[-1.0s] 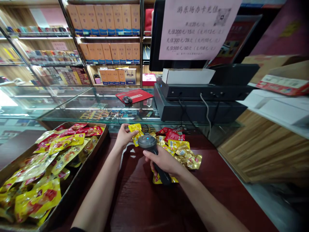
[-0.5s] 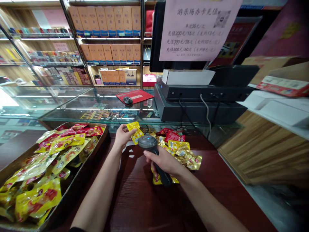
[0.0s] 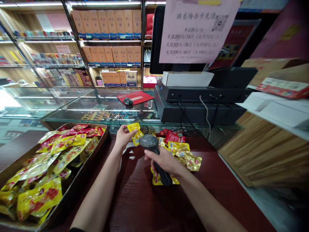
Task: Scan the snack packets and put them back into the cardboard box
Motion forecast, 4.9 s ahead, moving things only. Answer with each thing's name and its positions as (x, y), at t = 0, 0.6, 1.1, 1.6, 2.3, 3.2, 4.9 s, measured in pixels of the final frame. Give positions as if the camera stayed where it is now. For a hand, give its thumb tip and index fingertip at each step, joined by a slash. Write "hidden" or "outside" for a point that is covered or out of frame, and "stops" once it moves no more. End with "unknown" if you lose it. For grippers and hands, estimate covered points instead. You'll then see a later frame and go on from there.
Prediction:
black handheld barcode scanner: (155, 157) (158, 161) (165, 157) (178, 145) (170, 148) (162, 154) (173, 156)
yellow snack packet: (136, 133) (63, 115) hidden hidden hidden hidden hidden
gold foil snack packet: (161, 141) (161, 141) (161, 141) (161, 141) (148, 138) (145, 135) hidden
left hand: (138, 130)/(131, 128) (70, 121)/(63, 113) (92, 131)/(91, 127) (150, 140)/(145, 138) (148, 131)/(144, 131) (144, 129)/(140, 129) (152, 162)/(152, 152)
right hand: (145, 151)/(148, 155) (145, 152)/(148, 158) (152, 146)/(154, 154) (167, 136)/(167, 143) (160, 140)/(163, 147) (152, 147)/(155, 153) (159, 143)/(160, 150)

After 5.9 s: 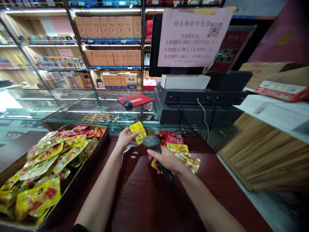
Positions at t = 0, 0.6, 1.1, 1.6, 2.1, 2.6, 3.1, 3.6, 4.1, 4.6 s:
black handheld barcode scanner: (157, 155) (155, 157) (155, 156) (158, 157) (162, 156) (178, 148) (173, 149) (165, 152) stops
yellow snack packet: (138, 132) (139, 133) (139, 133) (103, 126) hidden hidden hidden hidden hidden hidden
yellow snack packet: (155, 164) (155, 164) (155, 164) (155, 164) (155, 164) (163, 162) (150, 155) (148, 146) (148, 146) (123, 140)
left hand: (141, 133)/(137, 131) (141, 133)/(138, 132) (142, 133)/(139, 132) (106, 128)/(103, 124) (89, 132)/(88, 130) (164, 157)/(159, 150) (152, 156)/(151, 151) (154, 145)/(148, 141) (153, 145)/(148, 141) (124, 140)/(120, 136)
right hand: (147, 150)/(151, 153) (145, 151)/(149, 155) (145, 152)/(149, 156) (146, 150)/(149, 154) (151, 147)/(153, 153) (166, 140)/(168, 145) (162, 141)/(165, 145) (156, 145)/(159, 150) (155, 145)/(159, 152) (155, 145)/(156, 149)

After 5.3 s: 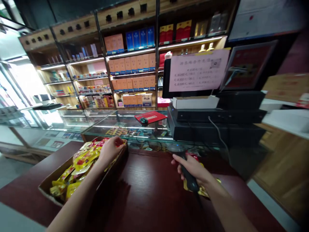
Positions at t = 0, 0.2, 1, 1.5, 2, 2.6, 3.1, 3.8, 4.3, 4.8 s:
black handheld barcode scanner: (184, 168) (202, 160) (206, 162) (192, 164) (186, 164) (185, 165) (186, 168) (211, 161) (214, 160) (197, 167)
red snack packet: (194, 158) (194, 158) (177, 164) (168, 155) (170, 159) (170, 160) (139, 147) (87, 166) stops
red snack packet: hidden (178, 152) (178, 152) (178, 152) (178, 152) (178, 152) (178, 152) (178, 152) (184, 158) (162, 163)
left hand: (125, 145)/(123, 144) (153, 152)/(150, 150) (167, 163)/(168, 159) (168, 160)/(166, 155) (176, 163)/(169, 156) (176, 164)/(169, 157) (141, 149)/(138, 145) (150, 154)/(149, 152) (178, 156)/(179, 153) (156, 163)/(163, 161)
right hand: (173, 155)/(174, 161) (189, 150)/(191, 156) (192, 154)/(195, 159) (181, 157)/(184, 161) (176, 157)/(179, 164) (175, 157)/(180, 167) (173, 157)/(176, 160) (197, 150)/(198, 154) (200, 150)/(200, 152) (182, 155)/(184, 159)

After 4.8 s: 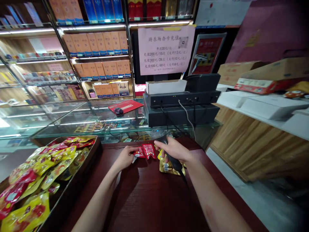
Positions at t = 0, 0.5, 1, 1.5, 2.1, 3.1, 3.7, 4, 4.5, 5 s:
black handheld barcode scanner: (168, 151) (153, 156) (140, 163) (139, 165) (144, 162) (161, 148) (148, 157) stops
red snack packet: (138, 153) (136, 153) (122, 144) (122, 144) (50, 138) hidden hidden hidden hidden hidden
red snack packet: (149, 151) (149, 151) (149, 151) (149, 151) hidden (149, 151) (132, 138) (132, 138) (130, 135) (45, 144)
left hand: (132, 154)/(139, 150) (139, 155)/(133, 149) (126, 142)/(123, 139) (126, 141)/(125, 141) (65, 141)/(63, 136) (151, 152)/(144, 148) (137, 137)/(134, 136) (137, 138)/(134, 136) (135, 137)/(133, 135) (48, 146)/(51, 142)
right hand: (154, 142)/(157, 145) (142, 153)/(146, 155) (130, 162)/(135, 163) (128, 162)/(134, 167) (132, 155)/(135, 161) (151, 140)/(152, 147) (139, 152)/(142, 157) (138, 152)/(142, 159) (140, 149)/(141, 154) (137, 151)/(139, 158)

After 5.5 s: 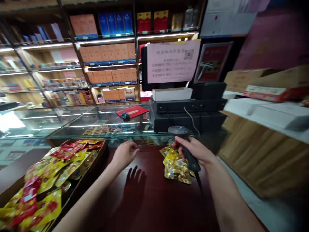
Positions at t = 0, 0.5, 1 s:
black handheld barcode scanner: (186, 148) (185, 146) (155, 161)
gold foil snack packet: (166, 151) (168, 152) (138, 146)
left hand: (138, 149)/(138, 149) (167, 153)/(167, 153) (138, 147)/(133, 146)
right hand: (174, 138)/(175, 143) (174, 139)/(175, 143) (146, 154)/(149, 158)

